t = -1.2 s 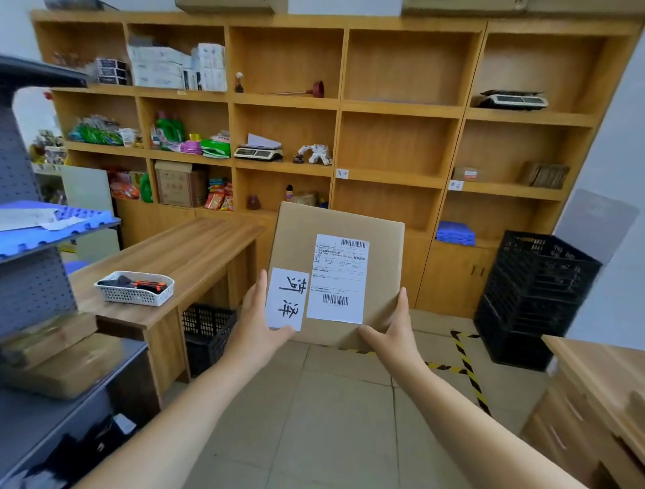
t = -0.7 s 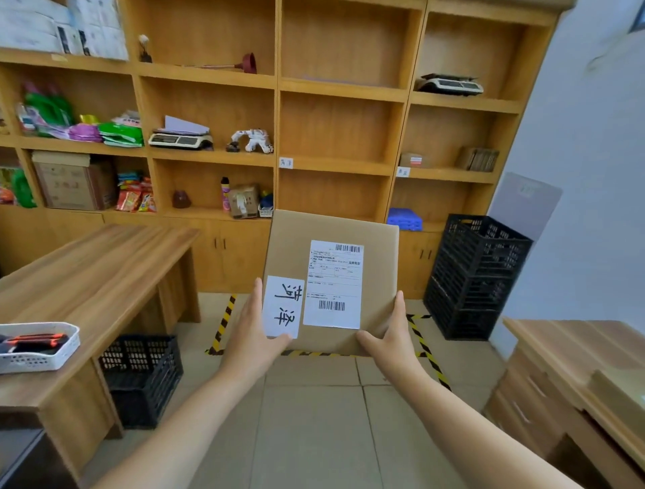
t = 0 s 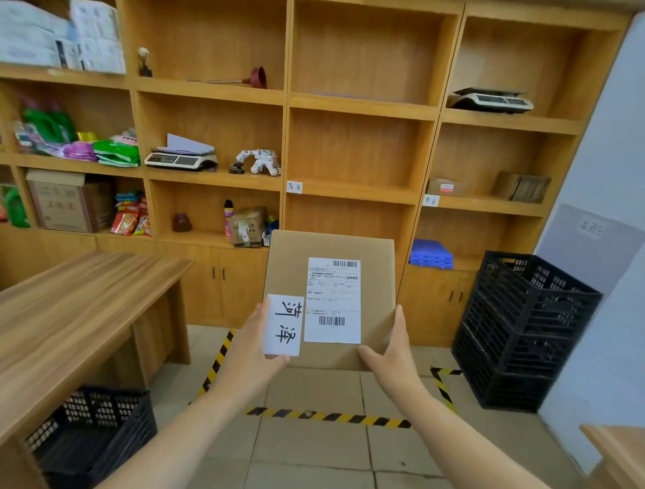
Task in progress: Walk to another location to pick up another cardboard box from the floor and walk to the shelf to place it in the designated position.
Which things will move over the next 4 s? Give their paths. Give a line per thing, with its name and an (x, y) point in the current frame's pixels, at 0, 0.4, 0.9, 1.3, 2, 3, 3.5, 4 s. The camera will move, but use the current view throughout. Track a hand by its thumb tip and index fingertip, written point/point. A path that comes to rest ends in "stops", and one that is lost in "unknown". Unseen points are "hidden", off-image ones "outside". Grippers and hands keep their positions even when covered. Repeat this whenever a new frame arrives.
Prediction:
brown cardboard box with white labels: (330, 299) (307, 257) (296, 229) (313, 216) (317, 200) (310, 158) (309, 157) (309, 166)
left hand: (293, 352)/(269, 292) (278, 288)/(274, 252) (270, 250)/(269, 220) (293, 232)/(295, 205) (303, 213)/(303, 191) (297, 173)/(294, 160) (301, 167)/(297, 159) (301, 172)/(300, 161)
right hand: (356, 345)/(399, 302) (323, 290)/(356, 264) (308, 254)/(333, 236) (324, 237)/(344, 224) (326, 217)/(341, 206) (318, 172)/(326, 164) (315, 170)/(324, 160) (317, 173)/(322, 165)

